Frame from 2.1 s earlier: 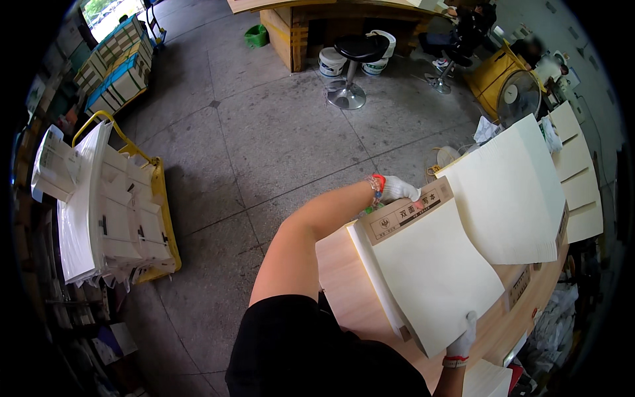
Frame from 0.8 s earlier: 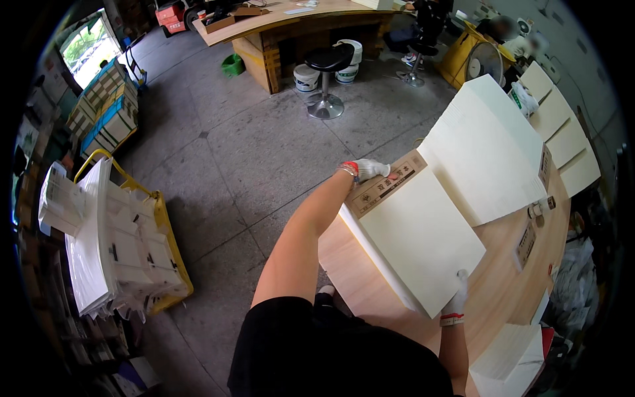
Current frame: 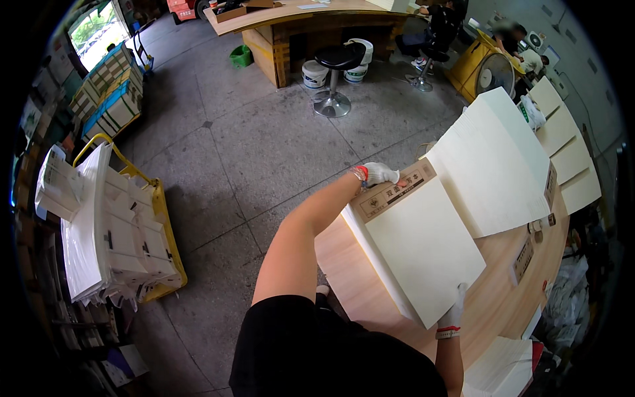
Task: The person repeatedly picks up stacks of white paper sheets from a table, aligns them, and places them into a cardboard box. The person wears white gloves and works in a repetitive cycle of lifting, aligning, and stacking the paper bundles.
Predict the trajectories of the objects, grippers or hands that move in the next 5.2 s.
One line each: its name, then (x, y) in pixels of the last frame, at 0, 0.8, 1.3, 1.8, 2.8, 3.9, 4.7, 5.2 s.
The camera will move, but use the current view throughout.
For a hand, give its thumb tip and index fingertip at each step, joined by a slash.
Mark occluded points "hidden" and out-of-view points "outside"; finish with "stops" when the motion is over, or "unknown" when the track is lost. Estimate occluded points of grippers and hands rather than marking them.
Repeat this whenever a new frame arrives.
left hand: (406, 185)/(398, 189) (337, 216)/(349, 203) (328, 208)/(340, 209) (334, 208)/(335, 207) (321, 206)/(324, 205) (382, 288)/(374, 278) (363, 280)/(354, 270) (381, 175)/(370, 189)
right hand: (461, 285)/(451, 276) (457, 288)/(448, 280) (456, 288)/(447, 281) (458, 289)/(449, 281) (455, 283)/(446, 277) (475, 248)/(460, 242) (468, 264)/(459, 255) (467, 282)/(456, 269)

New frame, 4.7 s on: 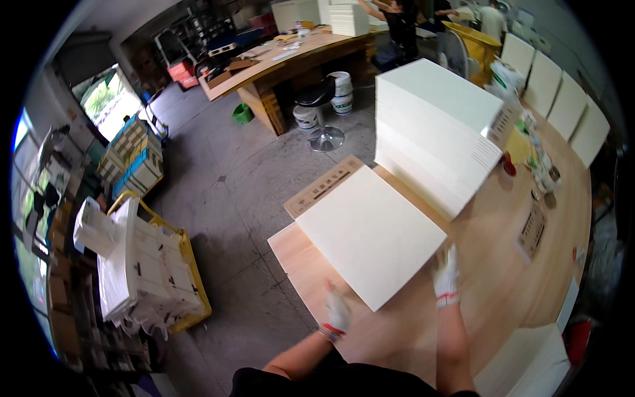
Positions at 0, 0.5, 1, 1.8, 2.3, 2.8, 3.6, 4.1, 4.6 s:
bundle of white sketch pads with brown header: (365, 230) (369, 226) (360, 225) (360, 225) (362, 221) (368, 226) (377, 246) stops
left hand: (325, 275)/(326, 271) (324, 179)/(329, 197) (295, 221)/(300, 216) (296, 200)/(314, 203) (345, 188)/(354, 207) (309, 171)/(324, 187) (263, 204)/(271, 208) unknown
right hand: (451, 250)/(445, 243) (439, 266)/(428, 254) (420, 170)/(416, 174) (434, 161)/(431, 165) (432, 291)/(433, 284) (407, 288)/(402, 280) (427, 367)/(413, 355) outside unknown

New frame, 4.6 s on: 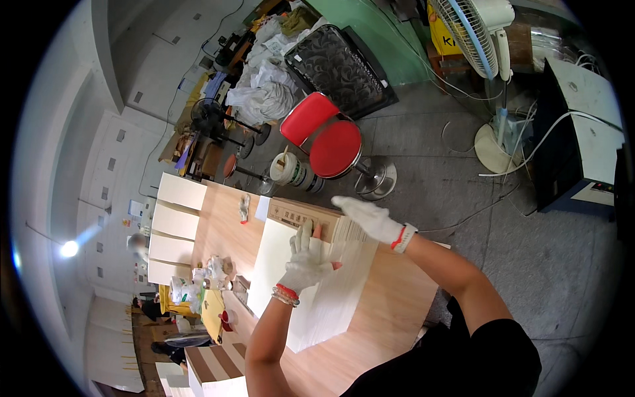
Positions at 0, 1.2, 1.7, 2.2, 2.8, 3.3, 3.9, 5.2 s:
bundle of white sketch pads with brown header: (293, 273) (297, 274) (298, 272) (298, 275) (302, 296) (303, 279) (327, 366) outside
left hand: (338, 263)/(315, 224) (323, 229)/(324, 223) (322, 228)/(327, 220) (353, 223)/(336, 226) (350, 231)/(341, 229) (262, 310)/(268, 304) (316, 392)/(310, 382) outside
right hand: (349, 209)/(338, 204) (415, 246)/(405, 246) (415, 247)/(404, 246) (414, 246)/(404, 246) (303, 198)/(310, 214) (321, 228)/(316, 213) (382, 334)/(358, 306) (387, 354)/(385, 339)

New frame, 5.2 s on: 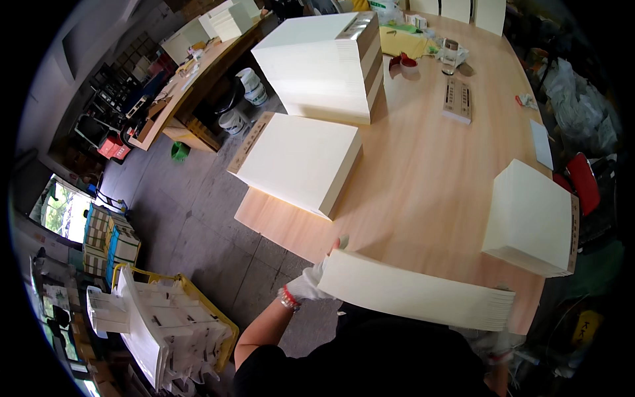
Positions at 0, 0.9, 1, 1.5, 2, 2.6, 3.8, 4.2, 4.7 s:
bundle of white sketch pads with brown header: (417, 293) (414, 294) (412, 291) (418, 287) (420, 283) (363, 202) (307, 154) (301, 152) (295, 150)
left hand: (341, 290)/(339, 241) (341, 272)/(339, 244) (338, 272)/(340, 249) (347, 291)/(344, 248) (339, 280)/(343, 256) (294, 195)/(298, 171) (267, 129)/(274, 130) (262, 136)/(269, 134) (241, 150)/(249, 149)
right hand: (489, 316)/(486, 301) (500, 294)/(473, 292) (488, 298)/(476, 282) (474, 310)/(485, 286) (469, 312)/(477, 288) (459, 249)/(459, 224) (362, 148)/(361, 150) (360, 151)/(356, 151) (343, 150)/(343, 151)

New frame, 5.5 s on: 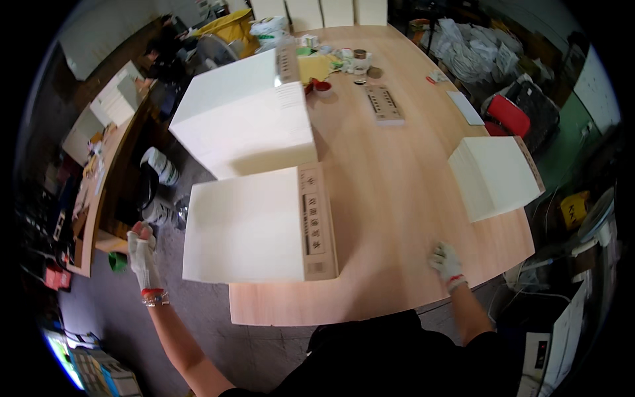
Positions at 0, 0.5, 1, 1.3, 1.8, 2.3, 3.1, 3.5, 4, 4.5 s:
bundle of white sketch pads with brown header: (499, 174) (499, 174) (481, 172) (487, 170) (494, 169) (501, 171) (489, 175) (483, 179) (476, 169) (454, 173)
left hand: (138, 233)/(142, 222) (503, 161)/(513, 156) (521, 179)/(524, 181) (523, 183)/(525, 184) (524, 183)/(528, 181) (531, 188)/(530, 183) (532, 192)/(523, 184) (525, 182)/(521, 184) (521, 177)/(533, 166) (470, 162)/(443, 124)
right hand: (446, 241)/(440, 243) (504, 236)/(499, 234) (505, 240)/(502, 235) stops

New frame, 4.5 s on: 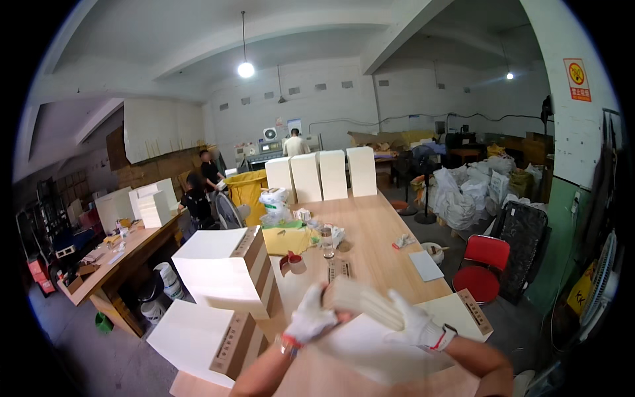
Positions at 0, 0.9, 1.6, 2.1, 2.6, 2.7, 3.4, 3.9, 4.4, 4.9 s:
bundle of white sketch pads with brown header: (367, 328) (348, 396) (345, 396) outside outside outside (326, 376) (198, 330) (193, 320) (195, 325)
left hand: (349, 317)/(332, 288) outside/(273, 388) outside/(263, 386) outside outside outside (264, 389)/(261, 370) (165, 299)/(175, 302) (171, 299)/(181, 302) (171, 302)/(181, 305)
right hand: (385, 341)/(396, 295) outside/(422, 369) outside/(402, 376) outside/(407, 387) outside/(407, 385) outside/(408, 386) (414, 355)/(408, 354) (275, 320)/(272, 324) (242, 303)/(243, 305) (249, 312)/(248, 313)

